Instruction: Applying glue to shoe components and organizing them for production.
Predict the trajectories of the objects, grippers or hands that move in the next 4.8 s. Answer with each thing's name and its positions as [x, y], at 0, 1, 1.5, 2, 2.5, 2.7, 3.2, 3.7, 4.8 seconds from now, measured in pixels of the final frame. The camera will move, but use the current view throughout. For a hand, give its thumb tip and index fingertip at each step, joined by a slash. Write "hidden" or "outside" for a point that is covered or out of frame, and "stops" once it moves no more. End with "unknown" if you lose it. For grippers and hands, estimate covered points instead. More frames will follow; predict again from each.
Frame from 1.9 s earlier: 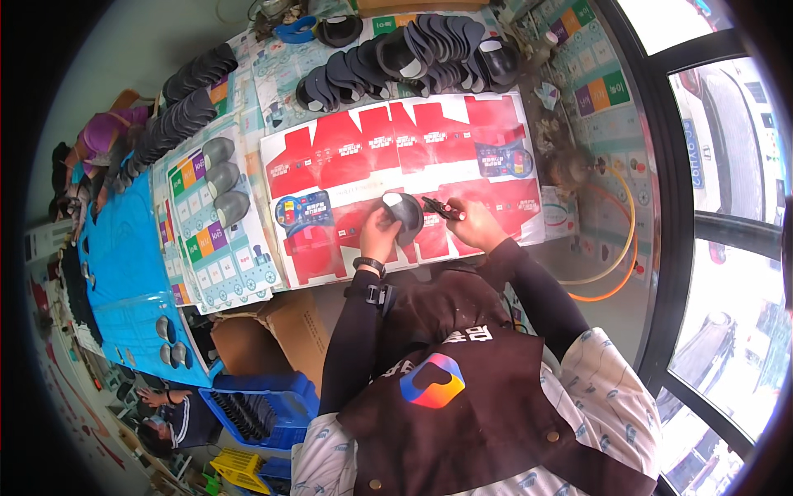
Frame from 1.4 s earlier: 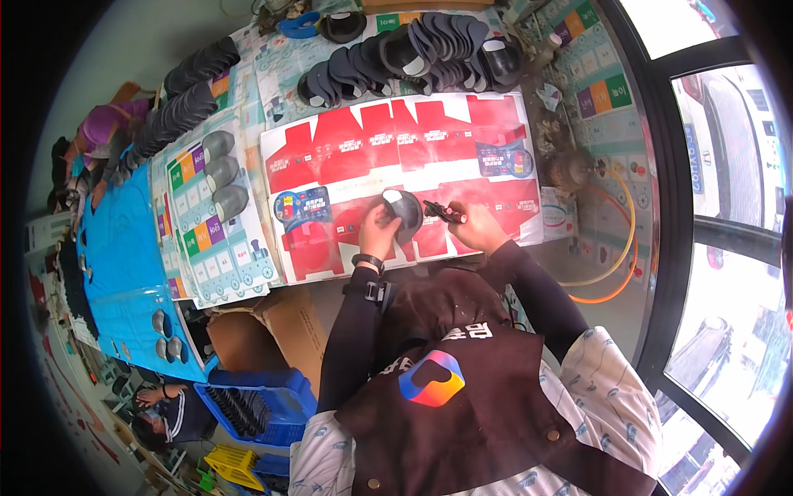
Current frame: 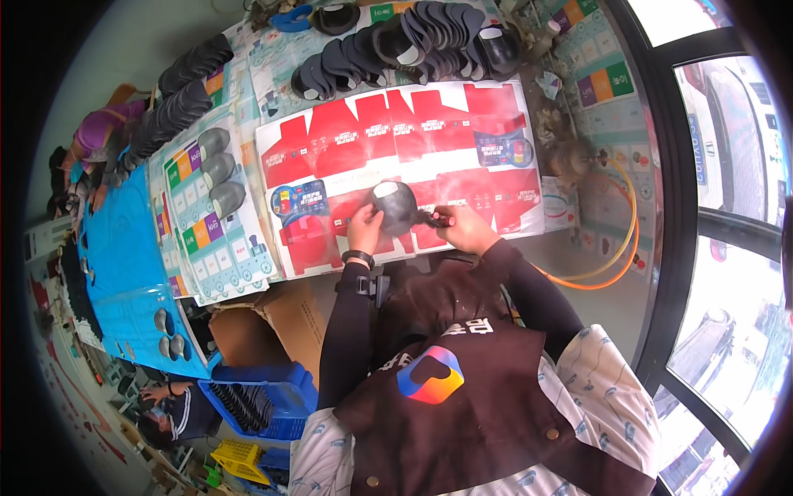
glue spray gun with hoses: [432, 219] [434, 221] [434, 218] [437, 207] [437, 215] [439, 209] [427, 212] [406, 203] [405, 210]
left hand: [380, 212]/[372, 206] [381, 213]/[373, 206] [381, 212]/[374, 205] [393, 213]/[377, 203] [397, 210]/[382, 203] [396, 211]/[381, 203] [376, 215]/[367, 208] [363, 216]/[359, 210] [337, 225]/[335, 220]
right hand: [440, 229]/[435, 215] [439, 229]/[436, 220] [443, 230]/[438, 217] [449, 215]/[445, 211] [445, 224]/[443, 221] [452, 217]/[448, 214] [427, 225]/[426, 219] [413, 212]/[413, 202] [414, 222]/[410, 210]

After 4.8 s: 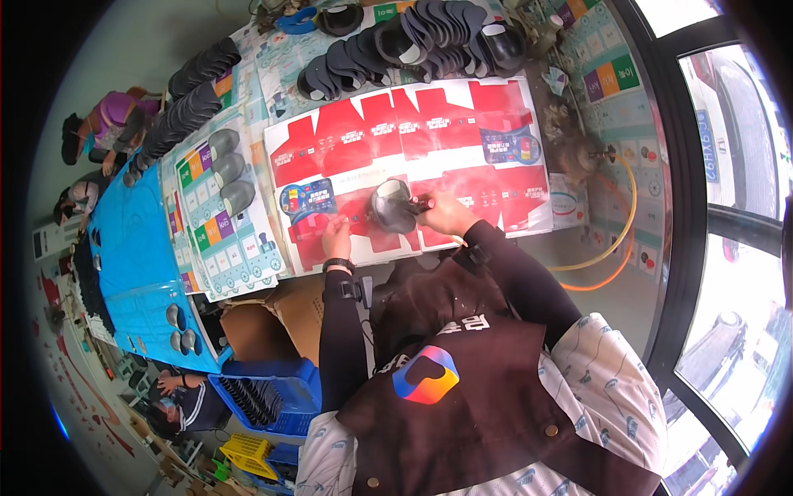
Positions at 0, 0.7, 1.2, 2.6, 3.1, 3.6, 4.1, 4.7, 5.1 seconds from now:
glue spray gun with hoses: [413, 206] [426, 209] [459, 195] [499, 244] [462, 176] [506, 201] [564, 189] [551, 187] [561, 193]
black toe cap with white label: [393, 206] [393, 206] [391, 210] [247, 224] stops
black toe cap with white label: [309, 84] [309, 84] [309, 84] [311, 91] [383, 237] [479, 221] [479, 257] [618, 279] [602, 253]
left hand: [346, 221]/[344, 216] [371, 210]/[371, 211] [383, 214]/[377, 219] [311, 92]/[299, 92] [393, 213]/[409, 202] [407, 203]/[388, 178] [368, 224]/[422, 196] [472, 293]/[441, 214] [495, 252]/[439, 177]
right hand: [421, 218]/[418, 206] [427, 216]/[428, 213] [466, 214]/[460, 202] [497, 266]/[495, 243] [450, 217]/[454, 177] [485, 223]/[503, 194] [558, 212]/[552, 185] [551, 206]/[544, 185] [558, 214]/[551, 192]

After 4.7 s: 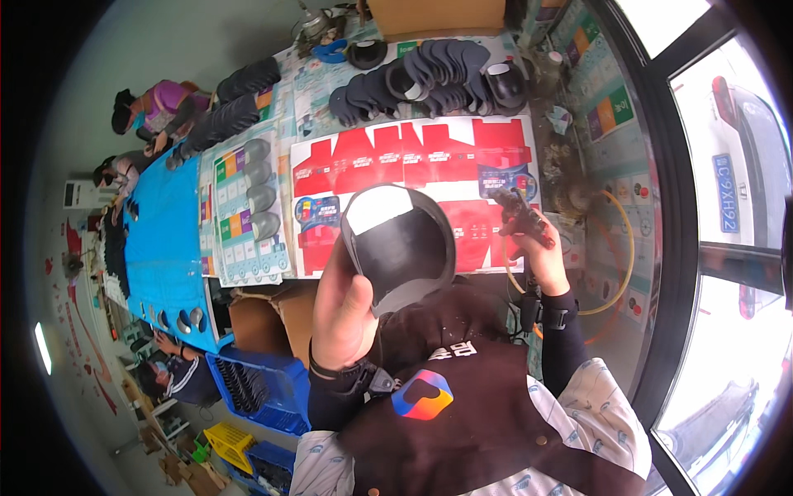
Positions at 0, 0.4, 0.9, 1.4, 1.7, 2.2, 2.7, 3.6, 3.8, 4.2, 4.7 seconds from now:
glue spray gun with hoses: [522, 217] [527, 223] [477, 234] [429, 223] [431, 216] [448, 219] [437, 221] [446, 232] [437, 240] [428, 212] [427, 230]
black toe cap with white label: [396, 246] [379, 221] [379, 230] [413, 225] stops
left hand: [354, 273]/[368, 219] [381, 244]/[368, 190] [378, 227]/[385, 218] [407, 234]/[399, 224] [409, 231]/[401, 223] [412, 228]/[402, 223] [405, 227]/[399, 224] [412, 225]/[402, 220] [405, 227]/[396, 222] [379, 228]/[376, 224] [358, 242]/[359, 237]
right hand: [519, 236]/[515, 216] [523, 243]/[517, 221] [477, 249]/[472, 237] [430, 225]/[435, 228] [430, 216]/[432, 216] [453, 225]/[453, 222] [437, 228]/[441, 226] [456, 236]/[454, 234] [443, 249]/[443, 241] [430, 221]/[430, 212] [434, 240]/[430, 228]

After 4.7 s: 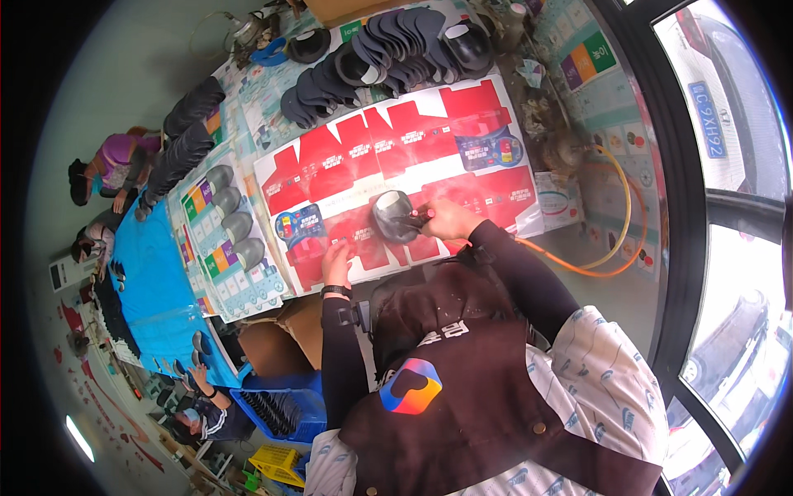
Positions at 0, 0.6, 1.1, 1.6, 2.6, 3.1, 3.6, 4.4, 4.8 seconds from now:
glue spray gun with hoses: [416, 219] [444, 208] [490, 204] [447, 208] [493, 250] [467, 206] [500, 213] [437, 223] [425, 211]
black toe cap with white label: [395, 217] [395, 217] [307, 243] [271, 267] [264, 277] stops
black toe cap with white label: [294, 107] [294, 107] [294, 107] [294, 107] [281, 156] [383, 258] [445, 262] [406, 221] [403, 224]
left hand: [346, 246]/[346, 240] [372, 221]/[371, 224] [305, 257]/[307, 255] [290, 280]/[290, 286] [279, 156]/[269, 158] [389, 262]/[373, 238] [442, 252]/[427, 224] [393, 222]/[384, 214] [391, 224]/[387, 217]
right hand: [426, 229]/[418, 216] [453, 218]/[449, 208] [499, 222]/[488, 209] [451, 228]/[445, 214] [494, 273]/[489, 251] [460, 226]/[455, 207] [495, 237]/[485, 218] [441, 229]/[442, 224] [428, 218]/[429, 212]

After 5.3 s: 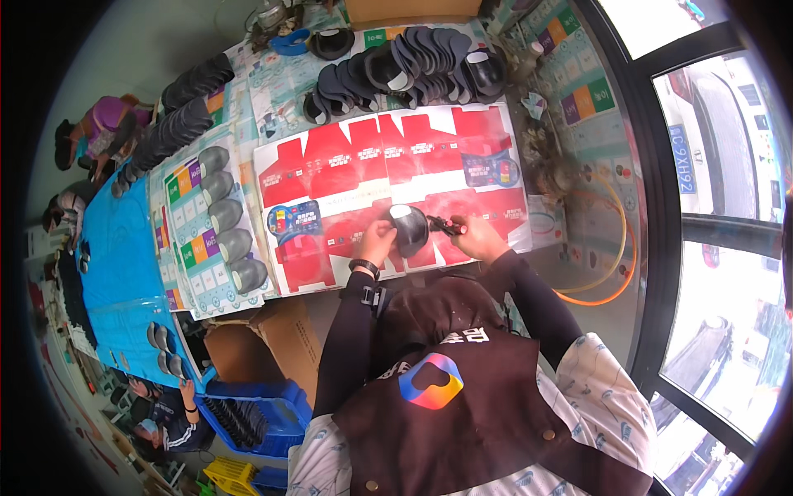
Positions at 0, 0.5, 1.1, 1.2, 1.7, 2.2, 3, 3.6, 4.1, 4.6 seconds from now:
glue spray gun with hoses: [446, 227] [439, 222] [443, 240] [447, 230] [437, 236] [422, 217] [421, 226] [468, 214] [462, 203] [457, 212]
black toe cap with white label: [409, 229] [407, 228] [409, 229] [411, 229] [407, 229] [400, 230] [400, 230] [401, 227] [188, 190] [191, 196]
left hand: [393, 228]/[389, 223] [387, 228]/[384, 224] [395, 229]/[387, 225] [397, 229]/[389, 225] [395, 231]/[382, 226] [363, 234]/[359, 231] [361, 232]/[361, 233] [384, 225]/[379, 227] [188, 207]/[187, 210] [184, 207]/[189, 215]
right hand: [452, 232]/[452, 229] [443, 234]/[442, 226] [448, 244]/[446, 239] [452, 235]/[449, 231] [443, 250]/[439, 241] [425, 229]/[424, 218] [428, 237]/[422, 225] [468, 233]/[461, 214] [470, 223]/[459, 210] [459, 232]/[452, 210]

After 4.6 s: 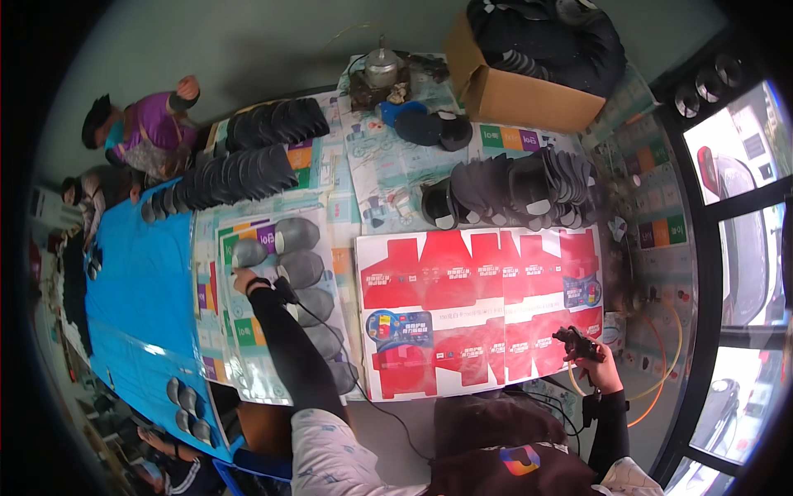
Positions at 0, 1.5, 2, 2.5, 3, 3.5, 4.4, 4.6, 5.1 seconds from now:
glue spray gun with hoses: [579, 345] [599, 325] [608, 354] [598, 348] [565, 349] [550, 340] [553, 341] [553, 345] [549, 360]
black toe cap with white label: [248, 253] [293, 278] stops
black toe cap with white label: [439, 203] [478, 352] [479, 356] [406, 427] [488, 329] stops
left hand: [238, 265]/[242, 275] [487, 370]/[475, 346] [493, 365]/[473, 361] [415, 437]/[402, 434] [497, 336]/[484, 335] stops
right hand: [579, 362]/[574, 342] [600, 341]/[594, 326] [608, 369]/[604, 356] [600, 361]/[594, 348] [572, 361]/[563, 350] [555, 344]/[552, 341] [557, 348]/[552, 342] [554, 353]/[550, 347] [553, 364]/[550, 365]

